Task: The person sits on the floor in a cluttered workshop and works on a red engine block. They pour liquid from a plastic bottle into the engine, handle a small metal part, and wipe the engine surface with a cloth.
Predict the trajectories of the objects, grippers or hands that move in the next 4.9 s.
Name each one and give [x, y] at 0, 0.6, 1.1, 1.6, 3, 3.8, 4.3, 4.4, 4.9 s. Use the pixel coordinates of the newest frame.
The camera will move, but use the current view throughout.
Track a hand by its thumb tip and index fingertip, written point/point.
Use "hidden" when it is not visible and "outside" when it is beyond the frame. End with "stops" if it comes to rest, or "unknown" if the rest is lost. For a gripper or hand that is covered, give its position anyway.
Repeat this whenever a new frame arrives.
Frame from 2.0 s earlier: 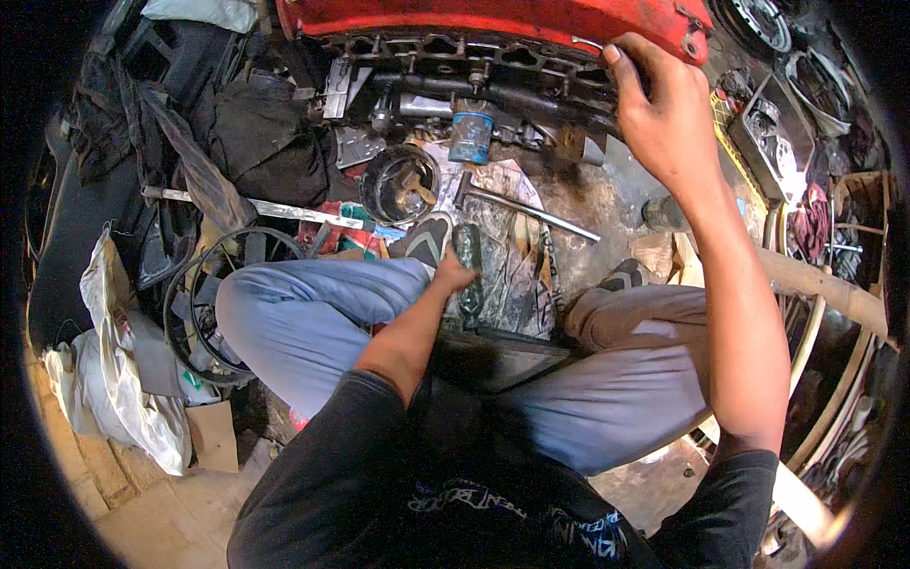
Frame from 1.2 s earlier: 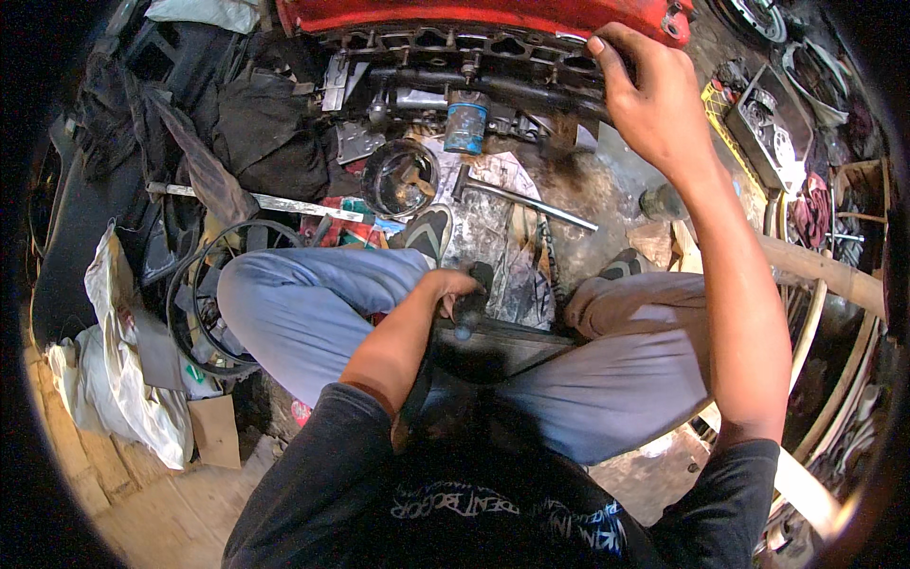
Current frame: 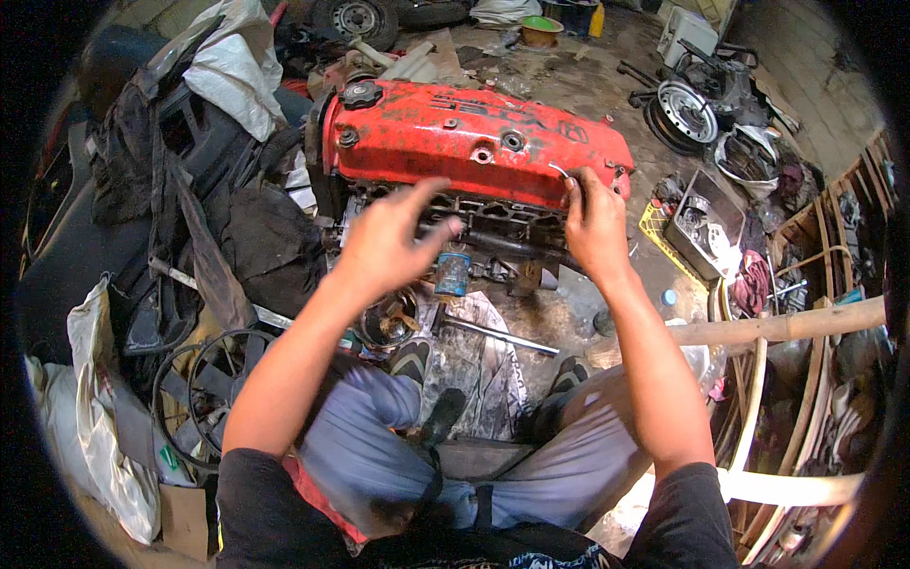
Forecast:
dark green plastic bottle: [442, 417] [416, 406] [429, 389] [430, 374] [365, 318] [377, 338] [378, 322] [378, 322] hidden
small thin metal scraper blade: [560, 172] [521, 186] [525, 187] [524, 186] [521, 194] [519, 199] [524, 178] [524, 170] [530, 170]
left hand: [454, 225]/[442, 185] [431, 395]/[412, 379] [419, 398]/[419, 379] [403, 387]/[421, 366] [354, 311]/[350, 296] [385, 331]/[367, 317] [416, 229]/[403, 197] [444, 195]/[444, 157] [504, 175]/[509, 130]
right hand: [571, 186]/[571, 184] [531, 195]/[532, 188] [537, 197]/[540, 191] [534, 196]/[537, 192] [531, 198]/[532, 194] [530, 204]/[531, 199] [534, 186]/[538, 186] [535, 180]/[540, 181] [538, 187]/[535, 170]

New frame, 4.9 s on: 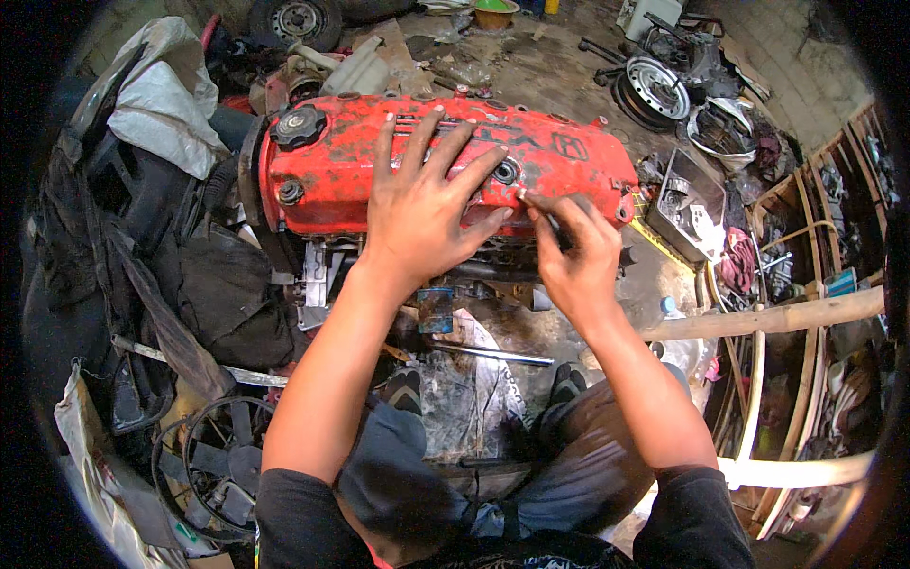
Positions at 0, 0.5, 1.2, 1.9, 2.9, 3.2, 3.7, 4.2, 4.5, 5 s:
small thin metal scraper blade: [528, 199] [528, 190] [524, 195] [507, 201] [523, 186] [525, 194] [519, 202] [512, 205] [525, 195] [527, 189]
left hand: [495, 207]/[499, 151] [474, 211]/[476, 146] stops

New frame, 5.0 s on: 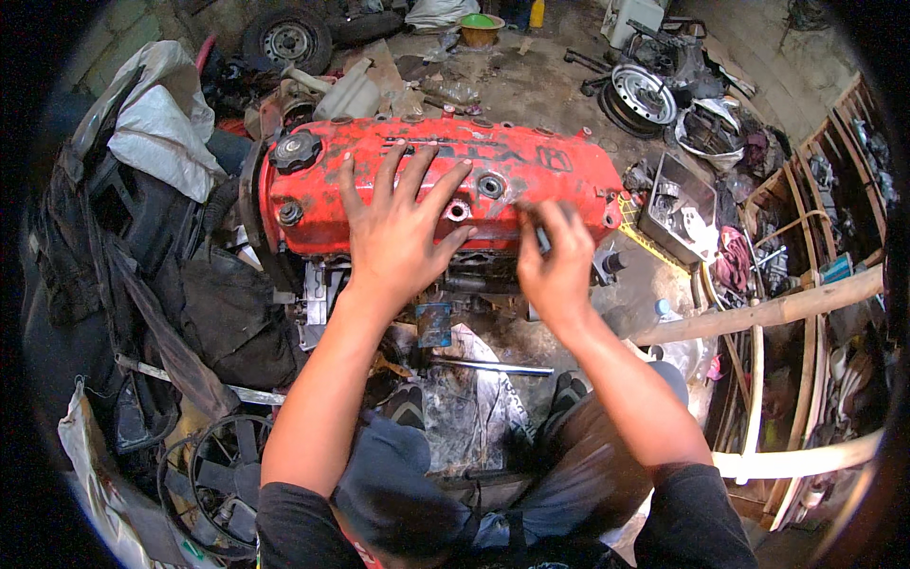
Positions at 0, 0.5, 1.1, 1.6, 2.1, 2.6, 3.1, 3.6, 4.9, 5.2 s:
small thin metal scraper blade: [516, 205] [517, 203] [499, 223] [508, 220] [509, 219] [509, 216] [515, 215] [516, 210] [507, 218] [509, 218]
left hand: [467, 231]/[465, 164] [466, 230]/[467, 163] [465, 230]/[465, 164] [465, 230]/[465, 162] [464, 229]/[464, 161] [465, 228]/[464, 161] [465, 228]/[464, 161] [465, 228]/[465, 163] [416, 181]/[413, 152] [421, 183]/[418, 157]
right hand: [527, 226]/[527, 205] [527, 223]/[526, 203] [511, 243]/[510, 225] [513, 238]/[514, 221] [516, 233]/[519, 216] [520, 234]/[517, 218] [524, 230]/[522, 214] [527, 228]/[527, 210] [521, 231]/[516, 213] [522, 231]/[518, 218]

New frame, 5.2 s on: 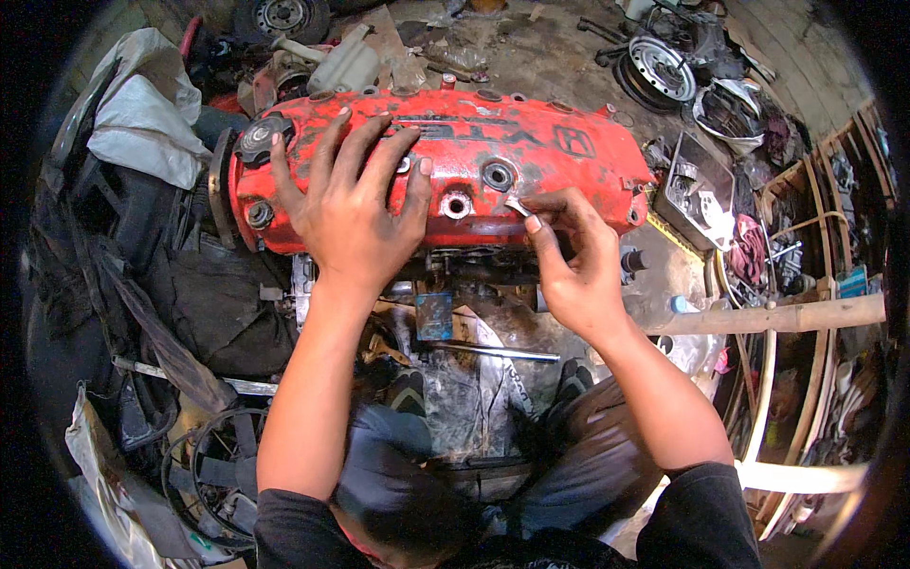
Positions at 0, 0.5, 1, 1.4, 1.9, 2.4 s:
small thin metal scraper blade: [519, 208] [506, 217] [510, 217] [488, 213] [533, 212] [540, 197]
right hand: [534, 224]/[530, 208] [525, 237]/[520, 219] [528, 238]/[522, 214] [510, 236]/[508, 218] [542, 222]/[554, 195] [548, 208]/[557, 217]

